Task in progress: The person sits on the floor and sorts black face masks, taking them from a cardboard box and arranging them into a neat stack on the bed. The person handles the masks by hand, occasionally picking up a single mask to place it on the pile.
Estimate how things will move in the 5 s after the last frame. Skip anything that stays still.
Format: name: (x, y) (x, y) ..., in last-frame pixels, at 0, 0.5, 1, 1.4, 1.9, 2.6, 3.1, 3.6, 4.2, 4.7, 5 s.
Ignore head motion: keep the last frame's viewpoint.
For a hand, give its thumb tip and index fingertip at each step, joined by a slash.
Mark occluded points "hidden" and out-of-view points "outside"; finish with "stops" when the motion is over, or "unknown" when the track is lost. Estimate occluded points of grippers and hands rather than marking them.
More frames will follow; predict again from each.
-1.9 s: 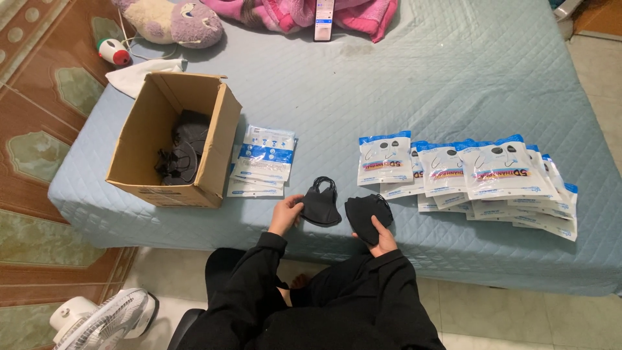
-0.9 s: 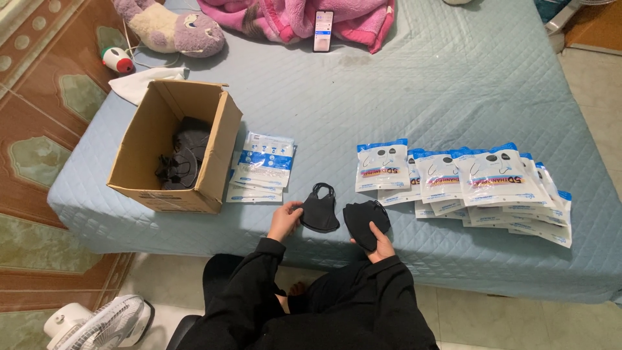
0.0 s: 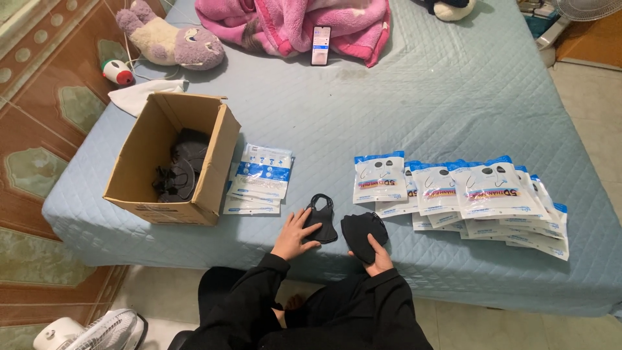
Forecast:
black face mask: hidden hidden hidden hidden (330, 208) (318, 222) (319, 222) (318, 222) (321, 221) (312, 216) (312, 216)
left hand: (320, 242)/(323, 223) (322, 239)/(323, 221) (323, 226)/(322, 211) (340, 231)/(334, 220) (314, 207)/(314, 201) (302, 222)/(303, 212) (303, 221)/(304, 212) (303, 221)/(304, 211) (309, 217)/(309, 211) (343, 234)/(340, 221) (337, 233)/(337, 225)
right hand: (366, 231)/(359, 229) (369, 232)/(358, 230) (362, 235)/(354, 234) (356, 240)/(353, 236) (365, 233)/(358, 234) (368, 233)/(360, 233) (368, 232)/(359, 233) (370, 231)/(360, 230) (365, 233)/(358, 229) (361, 238)/(359, 232) (360, 238)/(359, 232)

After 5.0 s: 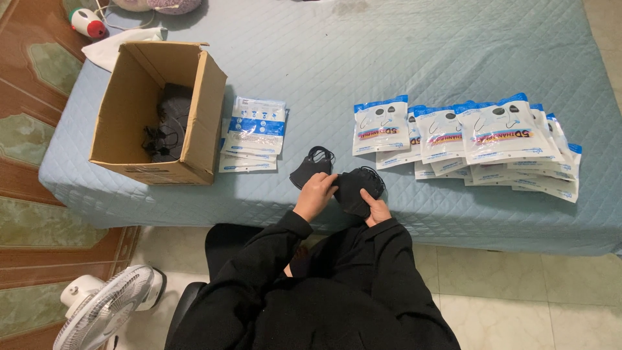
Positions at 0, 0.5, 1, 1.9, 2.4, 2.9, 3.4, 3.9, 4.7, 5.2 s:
black face mask: hidden (330, 159) (316, 175) (316, 177) (317, 178) (317, 178) (315, 175) (315, 165) (315, 165) hidden
black face mask: hidden hidden hidden hidden hidden hidden hidden hidden (340, 182) (316, 173)
left hand: (336, 187)/(336, 178) (310, 159)/(309, 156) (298, 175)/(299, 168) (303, 177)/(299, 169) (307, 180)/(299, 175) (308, 181)/(298, 182) (305, 179)/(295, 181) (321, 176)/(318, 168) (321, 176)/(319, 172) (297, 176)/(297, 170)

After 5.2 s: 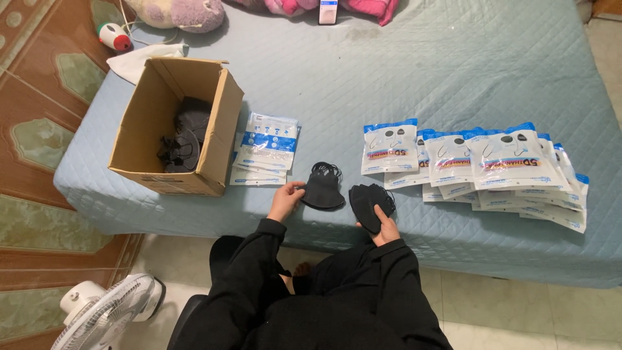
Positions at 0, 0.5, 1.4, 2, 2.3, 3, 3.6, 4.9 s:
bunch of black face masks: (370, 206) (370, 207) (367, 206) (363, 208) (364, 209) (367, 210) (369, 206) (351, 207)
black face mask: hidden hidden hidden hidden hidden (343, 193) (321, 189) (318, 190)
left hand: (303, 192)/(303, 186) (302, 192)/(302, 187) (302, 188)/(299, 188) (340, 200)/(337, 181) (342, 208)/(341, 190) (325, 188)/(325, 185) (300, 192)/(300, 186) (312, 208)/(304, 184)
right hand: (373, 205)/(366, 207) (373, 205)/(366, 209) (370, 205)/(363, 203) (361, 208)/(358, 209) (361, 209)/(358, 207) (364, 209)/(361, 203) (372, 207)/(368, 201) (349, 206)/(346, 201)

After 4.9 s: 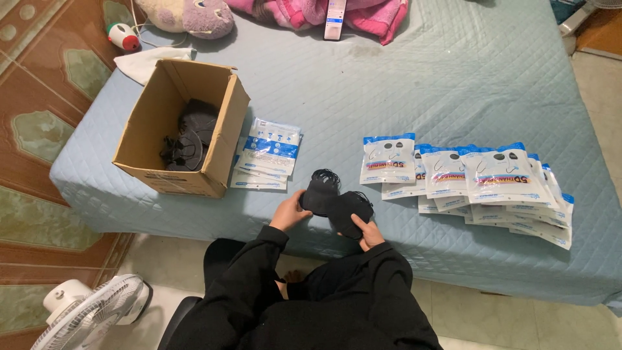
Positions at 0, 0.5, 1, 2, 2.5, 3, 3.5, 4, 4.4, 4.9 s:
left hand: (312, 214)/(305, 190) (312, 214)/(301, 191) (340, 209)/(337, 194) (299, 199)/(301, 193) (303, 200)/(304, 194) (303, 200)/(304, 193) (303, 199)/(303, 190) (303, 196)/(306, 189) (342, 214)/(339, 200) (343, 212)/(338, 197)
right hand: (349, 213)/(346, 209) (367, 212)/(361, 208) (361, 219)/(357, 211) (369, 215)/(362, 208) (371, 213)/(361, 210) (367, 214)/(359, 212) (364, 216)/(359, 211) (361, 219)/(359, 210) (358, 222)/(359, 210) (356, 223)/(355, 211)

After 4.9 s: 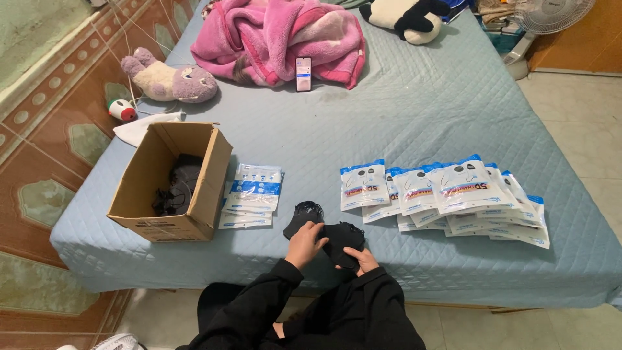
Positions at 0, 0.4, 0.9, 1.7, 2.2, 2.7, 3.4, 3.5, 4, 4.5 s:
black face mask: hidden hidden (319, 230) (303, 223) (304, 224) (302, 217) (302, 217) (302, 217) hidden hidden
black face mask: hidden hidden hidden hidden hidden hidden (338, 243) (334, 242) (306, 226) (306, 227)
left hand: (327, 239)/(322, 225) (325, 239)/(325, 237) (305, 229)/(306, 225) (287, 234)/(288, 226) (290, 234)/(290, 226) (307, 227)/(307, 219) (321, 240)/(321, 239) (317, 238)/(316, 235) (289, 228)/(290, 221) (289, 231)/(289, 223)
right hand: (341, 248)/(340, 237) (340, 251)/(339, 240) (344, 245)/(343, 238) (351, 242)/(350, 235) (351, 241)/(348, 234) (346, 244)/(346, 235) (347, 241)/(347, 235) (347, 241)/(346, 234) (354, 238)/(352, 234) (354, 239)/(350, 236)

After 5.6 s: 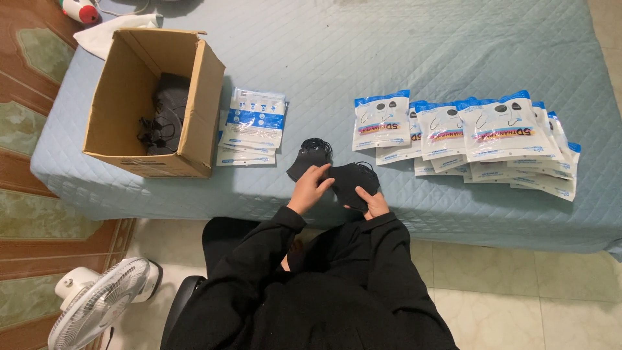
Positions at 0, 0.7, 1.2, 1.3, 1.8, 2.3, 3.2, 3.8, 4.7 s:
black face mask: hidden (333, 171) (313, 166) (313, 167) (314, 166) (316, 165) hidden hidden hidden
black face mask: hidden hidden hidden hidden hidden hidden (337, 170) (312, 167) (315, 168)
left hand: (334, 180)/(330, 166) (313, 167)/(315, 161) (292, 171)/(292, 162) (293, 171)/(293, 162) (294, 172)/(293, 163) (313, 169)/(312, 157) (318, 164)/(319, 158) (292, 171)/(291, 163) (326, 188)/(325, 168)
right hand: (354, 190)/(354, 180) (359, 183)/(356, 176) (363, 182)/(358, 177) (364, 181)/(359, 176) (365, 179)/(357, 176) (358, 185)/(353, 184) (357, 183)/(353, 179) (362, 182)/(355, 179) (366, 184)/(357, 180)

